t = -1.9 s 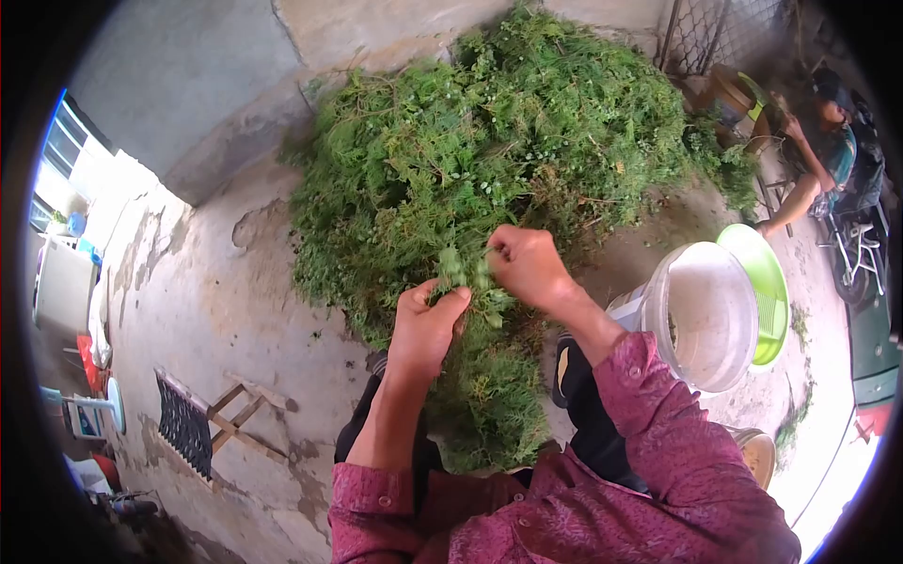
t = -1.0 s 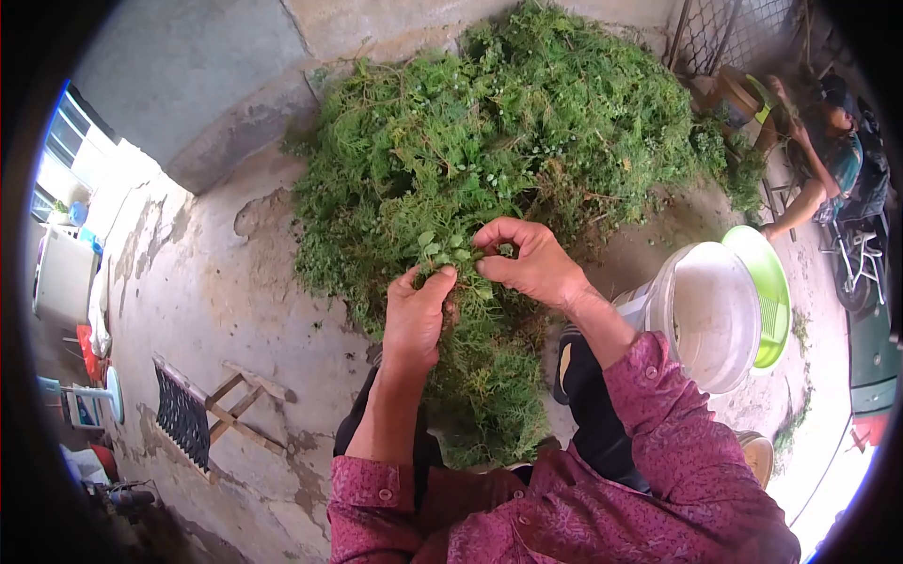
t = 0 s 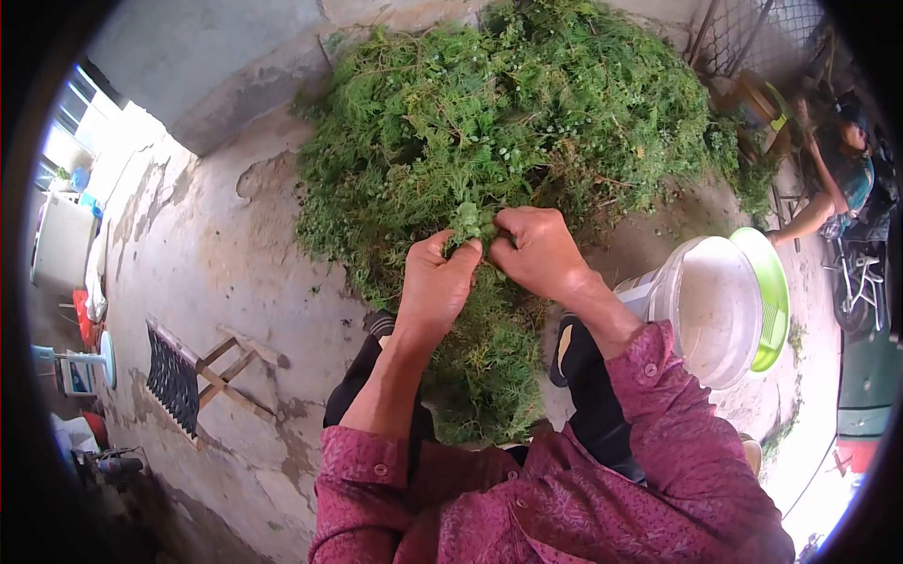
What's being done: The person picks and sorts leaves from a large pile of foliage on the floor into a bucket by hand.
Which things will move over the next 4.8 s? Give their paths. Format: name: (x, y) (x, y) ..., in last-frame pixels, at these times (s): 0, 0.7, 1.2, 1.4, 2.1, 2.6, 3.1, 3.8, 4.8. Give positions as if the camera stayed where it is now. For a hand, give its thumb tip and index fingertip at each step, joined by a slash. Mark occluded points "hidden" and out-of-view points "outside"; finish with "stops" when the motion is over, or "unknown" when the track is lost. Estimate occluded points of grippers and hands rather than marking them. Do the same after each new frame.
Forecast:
cypress sprig with green cones: (471, 226) (440, 208) (450, 215) (466, 224) (462, 226) (455, 227) (467, 232) (467, 237) (443, 231)
handful of green cones: hidden hidden (551, 219) (541, 221) (510, 228) (515, 228) (513, 237) (527, 241) hidden
left hand: (479, 245)/(483, 248) (446, 221)/(451, 221) (457, 230)/(459, 231) (468, 237)/(472, 239) (472, 244)/(476, 244) (467, 241)/(466, 236) (480, 253)/(480, 250) (483, 257)/(482, 249) (467, 247)/(470, 241)
right hand: (501, 239)/(503, 234) (483, 248)/(477, 242) (534, 188)/(523, 185) (502, 218)/(496, 202) (490, 249)/(478, 217) (492, 247)/(483, 221) (500, 251)/(495, 235) (502, 214)/(502, 213) (487, 246)/(485, 240)

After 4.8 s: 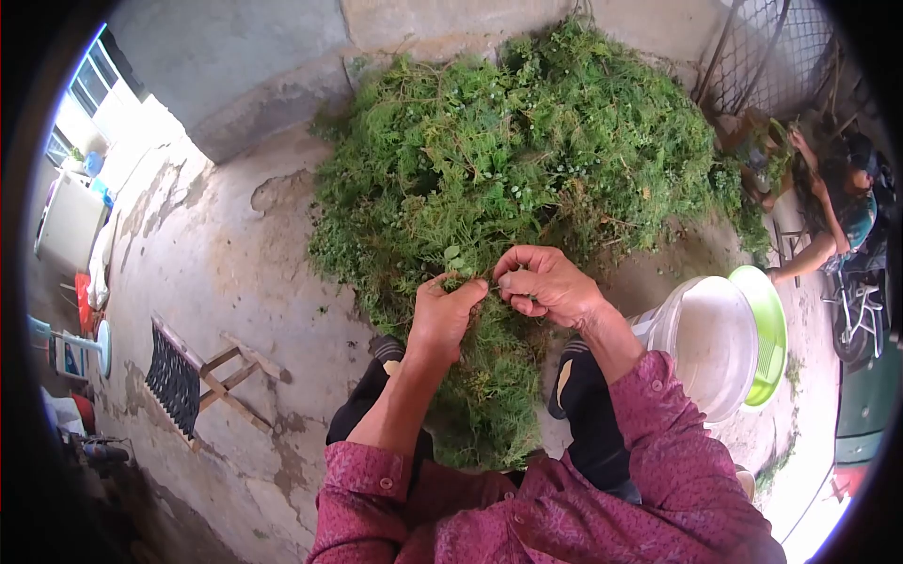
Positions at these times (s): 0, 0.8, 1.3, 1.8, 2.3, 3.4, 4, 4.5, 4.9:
cypress sprig with green cones: (461, 266) (488, 293) (483, 297) (495, 298) hidden hidden hidden hidden hidden
small cluster of green cones: hidden hidden hidden hidden hidden hidden hidden (485, 369) (471, 340)
left hand: (482, 282)/(485, 276) (510, 307)/(508, 314) (502, 316)/(499, 325) (498, 311)/(501, 317) (514, 413)/(515, 385) (462, 287)/(466, 292) (513, 385)/(505, 372) (489, 400)/(484, 394) (488, 405)/(485, 397)
right hand: (502, 283)/(499, 277) (495, 296)/(492, 265) (498, 293)/(487, 281) (563, 242)/(555, 226) (700, 335)/(707, 322) (497, 421)/(496, 402) (487, 349)/(490, 340) (482, 366)/(485, 366) (468, 327)/(465, 326)

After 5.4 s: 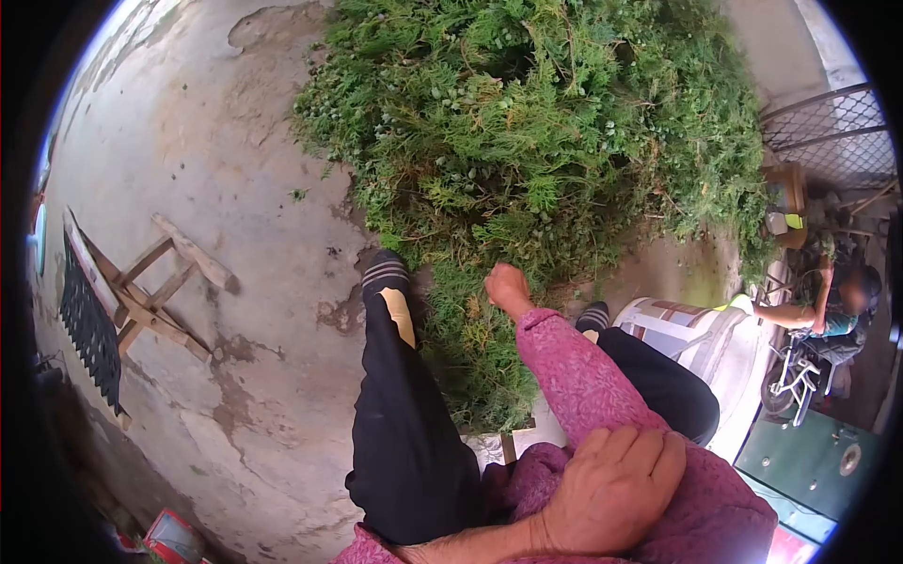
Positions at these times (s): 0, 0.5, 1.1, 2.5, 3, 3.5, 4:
small cluster of green cones: (517, 307) (518, 319) hidden (694, 401) (687, 404) (685, 401) hidden
left hand: (662, 472)/(672, 440) (663, 481)/(669, 460) (663, 475)/(663, 446) (684, 415)/(674, 414) (682, 396)/(673, 388) (684, 400)/(672, 389) (648, 378)/(645, 368)
right hand: (490, 281)/(495, 272) (515, 311)/(514, 307) (522, 287)/(527, 295) (708, 403)/(703, 388) (705, 410)/(694, 386) (698, 397)/(695, 384) (756, 400)/(763, 387)

